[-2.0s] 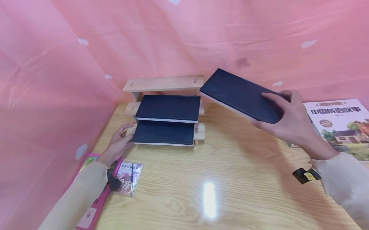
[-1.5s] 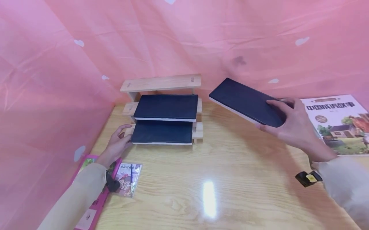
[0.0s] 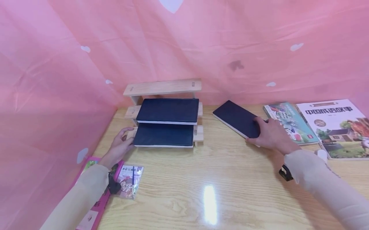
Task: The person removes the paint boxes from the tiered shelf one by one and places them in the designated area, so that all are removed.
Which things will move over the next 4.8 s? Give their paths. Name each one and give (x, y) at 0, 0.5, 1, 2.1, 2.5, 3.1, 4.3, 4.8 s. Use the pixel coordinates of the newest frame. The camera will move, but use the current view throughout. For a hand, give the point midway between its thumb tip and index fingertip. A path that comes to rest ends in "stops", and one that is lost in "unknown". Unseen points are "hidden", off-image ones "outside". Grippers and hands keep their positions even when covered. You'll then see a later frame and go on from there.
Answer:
dark navy paint box: (168, 111) (168, 111) (168, 111) (168, 111) (168, 110) (168, 112) (187, 116) (199, 121)
right hand: (256, 130) (255, 130) (232, 115) (181, 112) (179, 113) (177, 116) (199, 123) (213, 131)

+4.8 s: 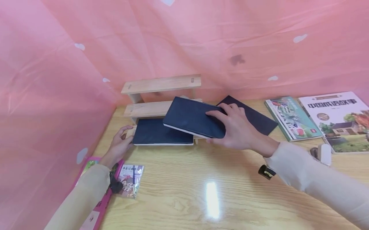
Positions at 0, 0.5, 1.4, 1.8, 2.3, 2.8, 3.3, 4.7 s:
dark navy paint box: (199, 118) (216, 124) (240, 142) (241, 147) (235, 149) (235, 147) (235, 148) (243, 147)
right hand: (213, 128) (231, 134) (254, 154) (255, 159) (248, 159) (248, 158) (249, 162) (192, 144)

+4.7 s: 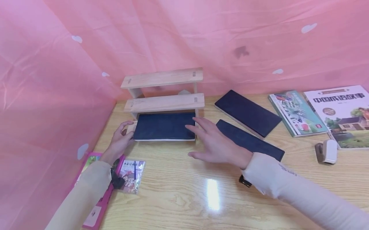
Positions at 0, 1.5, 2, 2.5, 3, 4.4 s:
dark navy paint box: (164, 127) (165, 127) (164, 129) (167, 136) (180, 148) (192, 163)
right hand: (194, 140) (176, 132) (175, 134) (180, 142) (195, 157) (202, 172)

